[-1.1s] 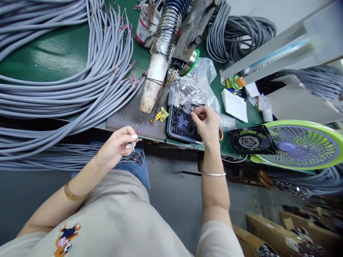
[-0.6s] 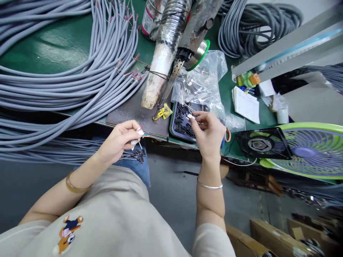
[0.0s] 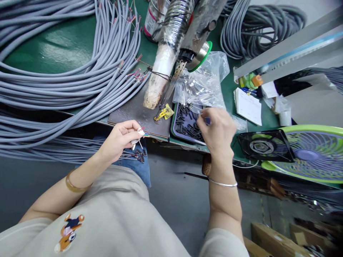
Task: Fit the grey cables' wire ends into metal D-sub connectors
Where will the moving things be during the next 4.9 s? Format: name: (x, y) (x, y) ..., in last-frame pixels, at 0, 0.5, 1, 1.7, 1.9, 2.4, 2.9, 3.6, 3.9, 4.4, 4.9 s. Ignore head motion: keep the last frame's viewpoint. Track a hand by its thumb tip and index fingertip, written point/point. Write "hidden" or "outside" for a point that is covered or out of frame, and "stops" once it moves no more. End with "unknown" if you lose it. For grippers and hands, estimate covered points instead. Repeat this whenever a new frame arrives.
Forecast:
grey cable with coloured wire ends: (138, 135) (144, 133) (145, 128) (146, 123) (146, 123) (146, 125) (146, 124) (145, 125) (145, 127) (146, 124) (145, 123)
metal D-sub connector: (206, 121) (182, 130) (159, 126) (160, 122) (160, 122) (159, 124) (159, 122) (157, 122) stops
left hand: (146, 136)/(140, 136) (153, 134)/(147, 137) (154, 129)/(149, 131) (154, 124)/(150, 127) (154, 123)/(151, 126) (153, 126)/(149, 127) (153, 123)/(151, 128) (151, 126)/(149, 128) (152, 126)/(150, 129) (151, 124)/(149, 127) (153, 126)/(148, 127)
right hand: (201, 116)/(200, 119) (185, 136)/(190, 144) (163, 134)/(163, 134) (160, 129)/(161, 132) (159, 130)/(160, 133) (160, 132)/(161, 135) (159, 129)/(160, 132) (157, 130)/(158, 133) (160, 128)/(162, 130) (158, 127)/(159, 129) (158, 129)/(160, 132)

